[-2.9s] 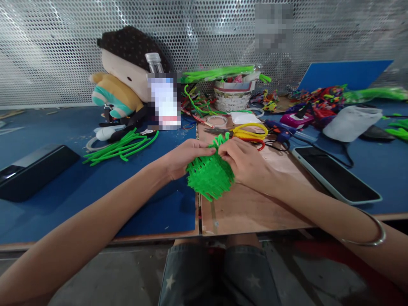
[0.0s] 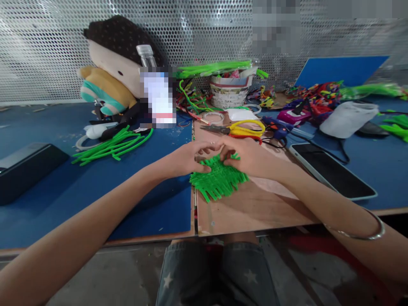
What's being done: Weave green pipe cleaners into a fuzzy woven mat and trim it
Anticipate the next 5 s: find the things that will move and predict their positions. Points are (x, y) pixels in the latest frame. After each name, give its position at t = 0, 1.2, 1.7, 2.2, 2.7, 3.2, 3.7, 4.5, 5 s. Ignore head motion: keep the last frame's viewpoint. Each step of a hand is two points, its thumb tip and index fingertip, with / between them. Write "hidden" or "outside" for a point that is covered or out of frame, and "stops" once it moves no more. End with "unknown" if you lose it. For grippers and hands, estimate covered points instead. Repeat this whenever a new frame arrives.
left hand: (212, 170)/(220, 150) (209, 173)/(210, 163) (214, 177)/(212, 166) (213, 179)/(210, 168) (211, 183)/(208, 170) (210, 183)/(208, 171) (210, 183)/(208, 173) (212, 183)/(211, 168) (214, 170)/(216, 155)
right hand: (227, 161)/(217, 154) (225, 166)/(215, 165) (222, 170)/(218, 169) (222, 170)/(215, 170) (221, 171)/(214, 171) (220, 170)/(211, 174) (220, 172)/(212, 174) (220, 170)/(213, 172) (223, 151)/(226, 138)

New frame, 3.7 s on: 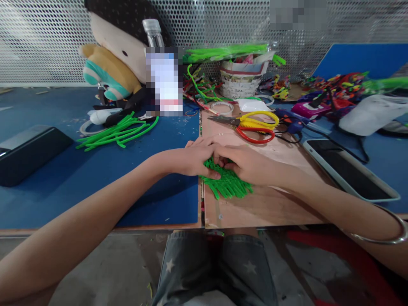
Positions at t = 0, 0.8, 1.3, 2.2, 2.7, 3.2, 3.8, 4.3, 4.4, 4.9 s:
green woven pipe cleaner mat: (225, 177) (228, 176) (233, 169) (236, 139) (230, 132) (229, 132) (230, 130) stops
left hand: (218, 176)/(216, 166) (221, 176)/(221, 161) (225, 163)/(228, 147) (214, 139)/(212, 117) (207, 131)/(203, 114) (206, 130)/(202, 113) (209, 129)/(204, 114) (219, 130)/(217, 122) (218, 130)/(215, 123) (215, 129)/(214, 121)
right hand: (230, 165)/(222, 167) (230, 163)/(223, 164) (236, 143)/(240, 129) (261, 108)/(268, 105) (250, 123)/(255, 123) (252, 129)/(258, 122) (242, 126)/(254, 130) (248, 118)/(253, 120) (246, 123)/(253, 121) (250, 125)/(257, 108)

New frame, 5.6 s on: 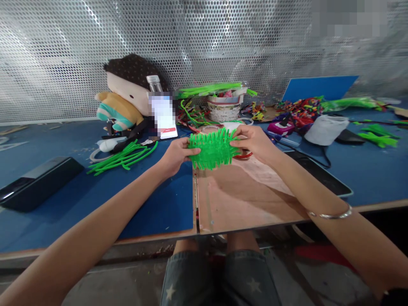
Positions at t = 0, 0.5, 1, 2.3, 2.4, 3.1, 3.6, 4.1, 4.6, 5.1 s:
green woven pipe cleaner mat: (213, 149) (213, 176) (216, 183) (215, 185) (216, 185) (217, 186) (218, 187) (225, 179) stops
left hand: (203, 150)/(201, 143) (207, 164)/(214, 154) (216, 180)/(219, 169) (203, 190)/(215, 184) (204, 190)/(215, 184) (208, 191)/(218, 182) (209, 194)/(219, 183) (219, 198)/(229, 188) (218, 201)/(233, 187) (220, 197)/(232, 188)
right hand: (229, 144)/(235, 140) (226, 160)/(228, 154) (228, 169)/(224, 164) (224, 172)/(218, 169) (225, 172)/(217, 170) (220, 174)/(213, 172) (221, 174)/(213, 172) (227, 160)/(220, 160) (226, 168)/(219, 167) (225, 169)/(219, 169)

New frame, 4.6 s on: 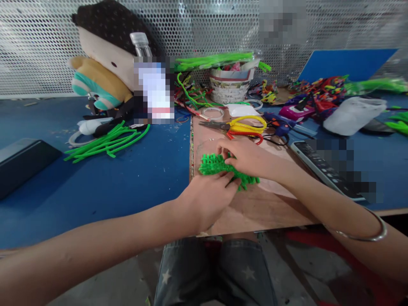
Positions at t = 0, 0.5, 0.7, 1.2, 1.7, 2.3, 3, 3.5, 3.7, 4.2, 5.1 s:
left hand: (219, 198)/(237, 183) (221, 193)/(235, 183) (224, 194)/(236, 183) (220, 198)/(237, 183) (219, 197)/(234, 186) (210, 206)/(230, 191) (222, 196)/(229, 191) (217, 199)/(233, 188) (216, 198)/(230, 191) (224, 193)/(235, 187) (227, 195)/(238, 185)
right hand: (229, 160)/(221, 157) (229, 161)/(222, 161) (228, 161)/(220, 158) (225, 161)/(218, 159) (223, 160)/(215, 158) (220, 163)/(212, 162) (214, 162)/(204, 161) (206, 162)/(203, 166) (205, 162)/(204, 169) (203, 165)/(203, 170) (213, 154)/(204, 156)

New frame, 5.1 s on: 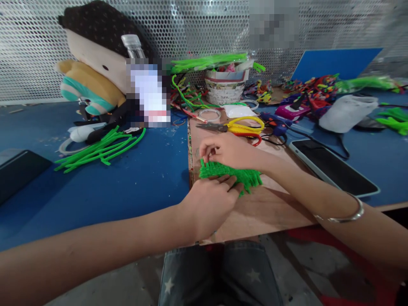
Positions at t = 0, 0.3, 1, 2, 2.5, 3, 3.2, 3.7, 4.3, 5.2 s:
green woven pipe cleaner mat: (229, 176) (230, 175) (232, 178) (229, 179) (232, 177) (229, 127) (226, 125) (219, 137) (232, 159) (228, 167)
left hand: (229, 199)/(239, 188) (229, 200)/(240, 189) (202, 167)/(200, 171) (197, 168)/(197, 173) (205, 164)/(210, 155) (199, 131)/(194, 124) (210, 137)/(209, 130) (203, 132)/(203, 126) (210, 150)/(209, 140) (214, 161)/(207, 159)
right hand: (213, 157)/(203, 160) (209, 161)/(201, 164) (216, 167)/(210, 167) (212, 169)/(207, 169) (230, 167)/(220, 159) (233, 121)/(237, 111) (232, 115)/(237, 105) (228, 129)/(228, 126) (234, 148)/(224, 141) (227, 155)/(212, 154)

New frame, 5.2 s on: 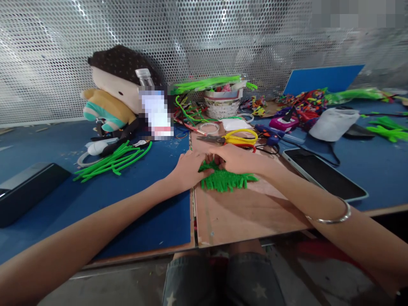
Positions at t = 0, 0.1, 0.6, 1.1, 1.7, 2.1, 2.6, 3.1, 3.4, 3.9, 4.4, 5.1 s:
left hand: (212, 170)/(205, 168) (212, 170)/(206, 168) (212, 170)/(208, 169) (212, 171)/(212, 170) (215, 174)/(210, 174) (214, 173)/(216, 170) (222, 178)/(220, 169) stops
right hand: (224, 164)/(210, 163) (224, 164)/(209, 163) (223, 165)/(212, 166) (225, 165)/(217, 164) (225, 166)/(215, 167) (234, 158)/(222, 156) (228, 164)/(216, 162) (233, 160)/(220, 158) (234, 166)/(224, 164) (232, 166)/(224, 169) (236, 164)/(226, 163) (241, 162)/(231, 163)

